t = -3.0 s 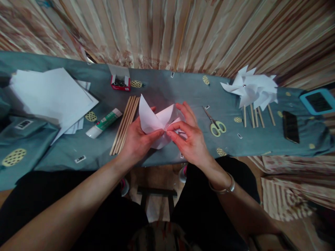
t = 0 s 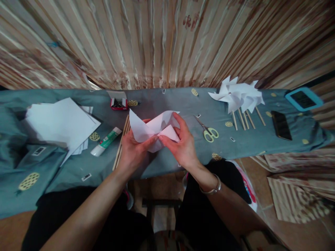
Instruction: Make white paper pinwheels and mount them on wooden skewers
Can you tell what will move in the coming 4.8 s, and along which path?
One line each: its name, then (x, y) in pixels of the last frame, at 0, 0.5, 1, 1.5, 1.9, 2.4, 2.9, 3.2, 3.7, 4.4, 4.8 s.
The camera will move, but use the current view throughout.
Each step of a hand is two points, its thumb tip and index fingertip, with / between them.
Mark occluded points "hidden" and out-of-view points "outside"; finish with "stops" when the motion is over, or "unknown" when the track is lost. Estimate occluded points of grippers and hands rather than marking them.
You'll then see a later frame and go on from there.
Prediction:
white paper pinwheel: (155, 131) (156, 132) (155, 133) (154, 133) (154, 133) (155, 135) (155, 135) (156, 135) (157, 137) (157, 141) (166, 136)
metal thumbtack: (158, 135) (158, 136) (158, 137) (157, 137) (157, 137) (157, 137) (158, 138) (159, 136) (160, 139) (160, 143) (169, 139)
left hand: (159, 136)/(150, 123) (160, 138)/(151, 123) (159, 137)/(150, 123) (158, 137)/(149, 123) (159, 137)/(150, 124) (159, 138)/(151, 125) (160, 139)/(151, 125) (158, 138)/(149, 124) (159, 139)/(150, 124) (161, 142)/(155, 131) (132, 122)/(135, 120)
right hand: (158, 137)/(173, 114) (158, 137)/(172, 114) (158, 137)/(169, 116) (157, 138)/(168, 117) (157, 138)/(167, 118) (157, 138)/(165, 122) (157, 138)/(165, 122) (159, 139)/(166, 121) (162, 143)/(163, 139) (161, 145)/(162, 142) (171, 140)/(174, 139)

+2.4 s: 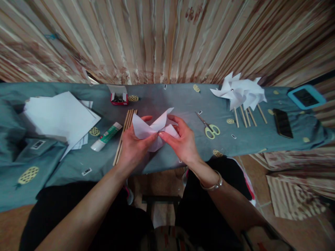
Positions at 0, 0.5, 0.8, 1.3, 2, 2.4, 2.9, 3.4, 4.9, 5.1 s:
white paper pinwheel: (156, 130) (156, 130) (157, 130) (158, 132) (158, 136) (167, 131) (167, 136) (168, 137) (175, 145) (182, 148)
wooden skewer: hidden hidden hidden hidden hidden hidden hidden hidden (149, 130) (165, 136)
metal thumbtack: (158, 132) (159, 133) (160, 131) (161, 134) (161, 139) (170, 134) (170, 140) (171, 141) hidden hidden
left hand: (161, 133)/(152, 119) (161, 134)/(152, 120) (160, 133)/(150, 119) (160, 134)/(151, 119) (163, 137)/(155, 126) (133, 116)/(136, 114) (169, 143)/(163, 138) (172, 147)/(165, 141) (149, 133)/(149, 135) (167, 140)/(164, 141)
right hand: (158, 133)/(166, 117) (158, 133)/(166, 117) (160, 133)/(167, 116) (163, 138)/(164, 134) (162, 140)/(163, 137) (173, 135)/(175, 135) (171, 141)/(173, 138) (173, 142)/(177, 142) (183, 150)/(179, 148) (191, 152)/(184, 147)

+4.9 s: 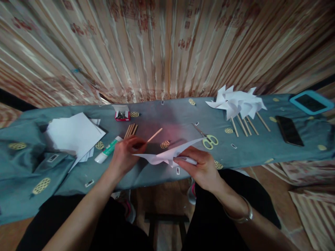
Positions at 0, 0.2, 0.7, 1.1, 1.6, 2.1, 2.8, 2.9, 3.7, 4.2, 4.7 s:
white paper pinwheel: (167, 156) (173, 159) (181, 163) (184, 164) (184, 166) (184, 165) (180, 150) (179, 148) (169, 149) (167, 150) (166, 150)
wooden skewer: (147, 142) (159, 148) (163, 154) (165, 157) (166, 159) (166, 159) hidden hidden (156, 167) hidden hidden
left hand: (146, 145)/(147, 147) (160, 152)/(158, 153) (160, 157)/(163, 158) (162, 159)/(167, 161) (162, 161)/(166, 162) (163, 161)/(167, 162) (162, 161)/(163, 166) (160, 162)/(161, 170) (158, 164)/(157, 171) (156, 165)/(157, 167) (155, 166)/(156, 164)
right hand: (175, 161)/(171, 159) (181, 163)/(174, 158) (193, 163)/(185, 155) (199, 161)/(190, 153) (200, 160)/(188, 152) (197, 159)/(189, 154) (185, 151)/(188, 148) (184, 149)/(188, 146) (173, 152)/(176, 151) (170, 152)/(172, 150) (168, 152)/(169, 149)

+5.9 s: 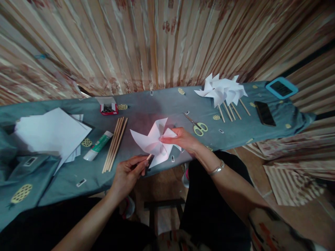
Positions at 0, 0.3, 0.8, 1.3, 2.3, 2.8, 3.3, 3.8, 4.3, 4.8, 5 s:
white paper pinwheel: (158, 141) (161, 145) (154, 156) (155, 156) (155, 156) (156, 155) (155, 155) (155, 154) (155, 153) (140, 126) (141, 105)
wooden skewer: (149, 158) (156, 164) (152, 182) (153, 184) (155, 183) (154, 182) (154, 182) (154, 181) (154, 179) (146, 162) (145, 143)
metal thumbtack: hidden hidden hidden hidden hidden hidden hidden hidden hidden (140, 125) (142, 103)
left hand: (149, 161)/(151, 160) (157, 169)/(157, 165) (157, 184)/(157, 178) (158, 183)/(159, 179) (158, 182)/(161, 178) (158, 182)/(160, 177) (157, 181)/(160, 177) (157, 180)/(160, 177) (158, 179)/(160, 176) (151, 161)/(151, 158) (150, 142)/(151, 141)
right hand: (160, 142)/(161, 139) (164, 147)/(166, 145) (157, 156)/(161, 152) (156, 154)/(163, 151) (158, 154)/(164, 149) (159, 154)/(165, 148) (159, 154)/(164, 148) (158, 154)/(162, 149) (158, 152)/(160, 142) (174, 139)/(174, 132) (165, 129)/(161, 120)

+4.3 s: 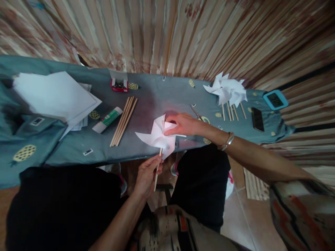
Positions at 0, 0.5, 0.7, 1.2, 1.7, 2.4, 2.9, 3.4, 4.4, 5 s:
white paper pinwheel: (162, 135) (159, 103) (167, 81) (173, 95) (168, 96) (173, 99) (168, 93) (159, 83) (179, 96) (173, 92)
wooden skewer: (160, 158) (160, 138) (163, 119) (167, 124) (166, 134) (167, 135) (165, 124) (161, 119) (169, 124) (166, 120)
metal thumbtack: hidden (160, 102) (168, 80) (174, 93) (169, 95) (176, 98) (169, 92) (159, 82) (177, 97) (171, 92)
left hand: (164, 157)/(164, 156) (166, 137)/(164, 136) (170, 119)/(168, 119) (175, 123)/(170, 120) (172, 127)/(167, 119) (174, 131)/(170, 124) (170, 125)/(166, 119) (167, 119)/(159, 114) (173, 132)/(168, 128) (170, 129)/(164, 124)
right hand: (165, 134)/(167, 127) (189, 121)/(187, 116) (186, 109)/(179, 102) (181, 112)/(179, 107) (179, 113)/(175, 112) (196, 98)/(193, 94) (185, 105)/(183, 104) (160, 139)/(160, 138) (200, 100)/(198, 100) (187, 107)/(186, 112)

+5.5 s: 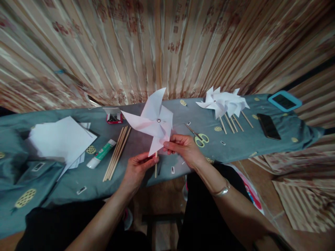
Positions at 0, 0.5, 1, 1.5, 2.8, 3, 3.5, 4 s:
right hand: (162, 144)/(165, 146) (185, 123)/(186, 123) (179, 130)/(180, 126) (175, 134)/(176, 133) (158, 149)/(160, 150) (166, 143)/(167, 147) (181, 127)/(181, 122) (178, 131)/(179, 131)

